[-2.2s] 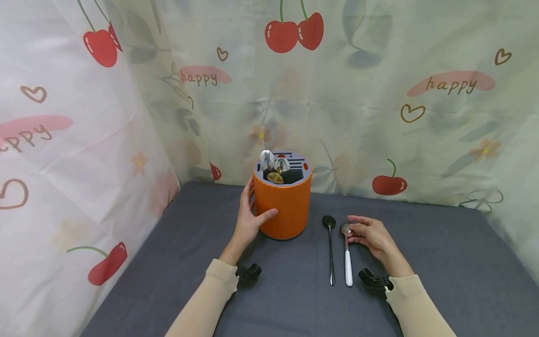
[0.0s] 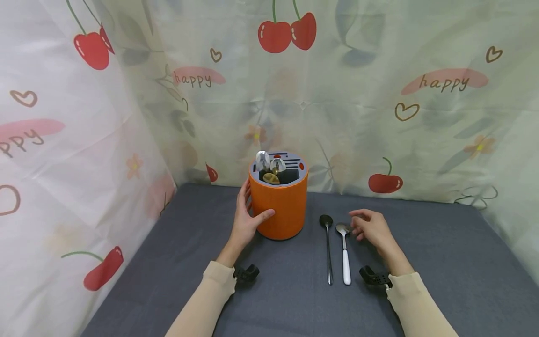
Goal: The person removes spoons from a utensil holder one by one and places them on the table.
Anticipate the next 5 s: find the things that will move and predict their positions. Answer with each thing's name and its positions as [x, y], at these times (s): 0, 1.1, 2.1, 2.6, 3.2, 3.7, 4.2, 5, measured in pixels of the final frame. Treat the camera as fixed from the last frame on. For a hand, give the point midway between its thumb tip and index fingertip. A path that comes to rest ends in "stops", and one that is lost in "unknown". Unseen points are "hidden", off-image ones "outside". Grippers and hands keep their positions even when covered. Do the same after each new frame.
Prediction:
right hand: [348, 214] [339, 194] [328, 186] [325, 183] [318, 179] [310, 172] [297, 168] [280, 167]

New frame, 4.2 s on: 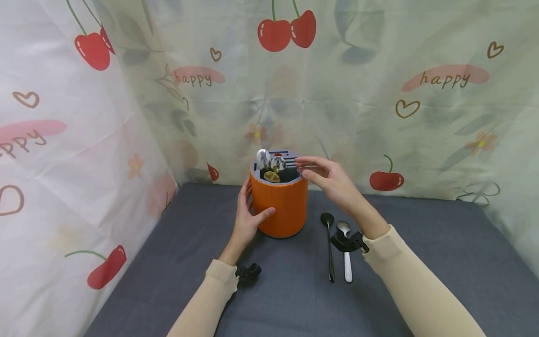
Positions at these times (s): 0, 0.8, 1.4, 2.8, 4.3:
gold spoon with dark green handle: [271, 176] [271, 176] [270, 175] [279, 169] [327, 145]
right hand: [298, 167] [281, 165] [269, 172] [279, 158] [346, 113]

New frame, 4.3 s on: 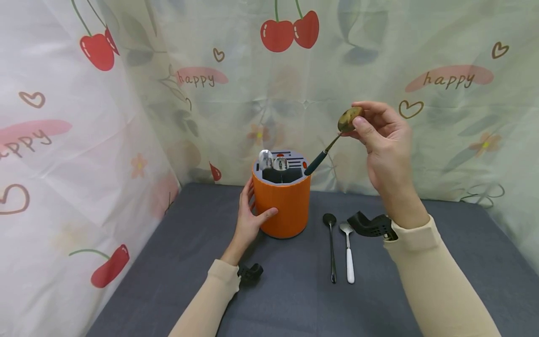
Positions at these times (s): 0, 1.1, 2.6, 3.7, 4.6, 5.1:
gold spoon with dark green handle: [330, 145] [353, 185] [370, 231] [371, 249] [368, 252] [368, 253]
right hand: [349, 113] [350, 156] [362, 190] [365, 213] [363, 220] [363, 222]

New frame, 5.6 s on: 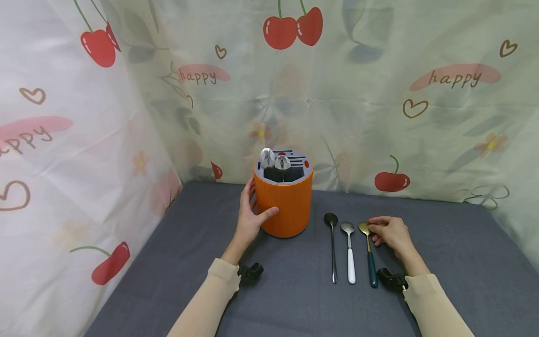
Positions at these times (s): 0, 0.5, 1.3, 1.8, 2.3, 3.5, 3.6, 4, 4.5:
right hand: [365, 222] [371, 209] [360, 198] [351, 192] [344, 184] [329, 176] [328, 176] [322, 175] [318, 170]

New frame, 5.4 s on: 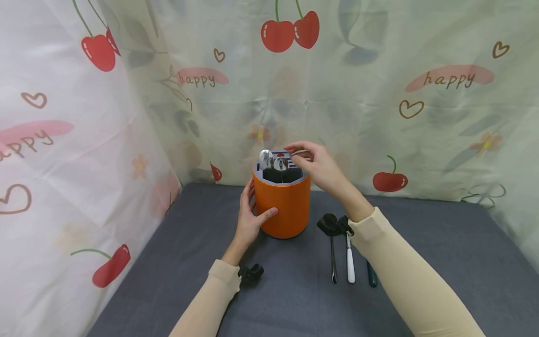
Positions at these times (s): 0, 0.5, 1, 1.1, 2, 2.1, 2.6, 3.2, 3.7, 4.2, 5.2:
cream-handled silver spoon: [280, 165] [280, 165] [279, 164] [279, 164] [281, 165] [284, 165] [292, 160] [312, 148] [333, 148] [349, 162] [380, 187]
right hand: [287, 154] [279, 159] [278, 160] [277, 161] [278, 159] [280, 157] [289, 144] [316, 122] [340, 116] [353, 129] [374, 156]

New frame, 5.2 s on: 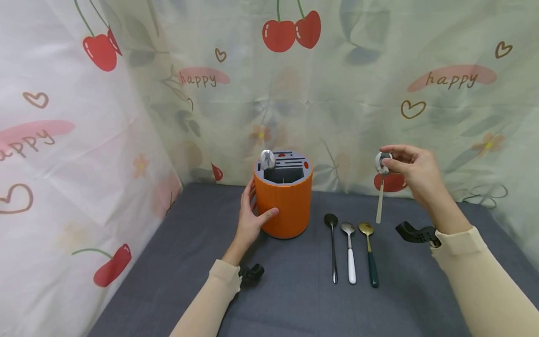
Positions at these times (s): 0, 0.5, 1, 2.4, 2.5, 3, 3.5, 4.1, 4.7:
cream-handled silver spoon: [382, 187] [392, 214] [396, 239] [393, 255] stops
right hand: [376, 157] [383, 179] [380, 201] [377, 222] [378, 222] [380, 224] [385, 222] [386, 200] [369, 184]

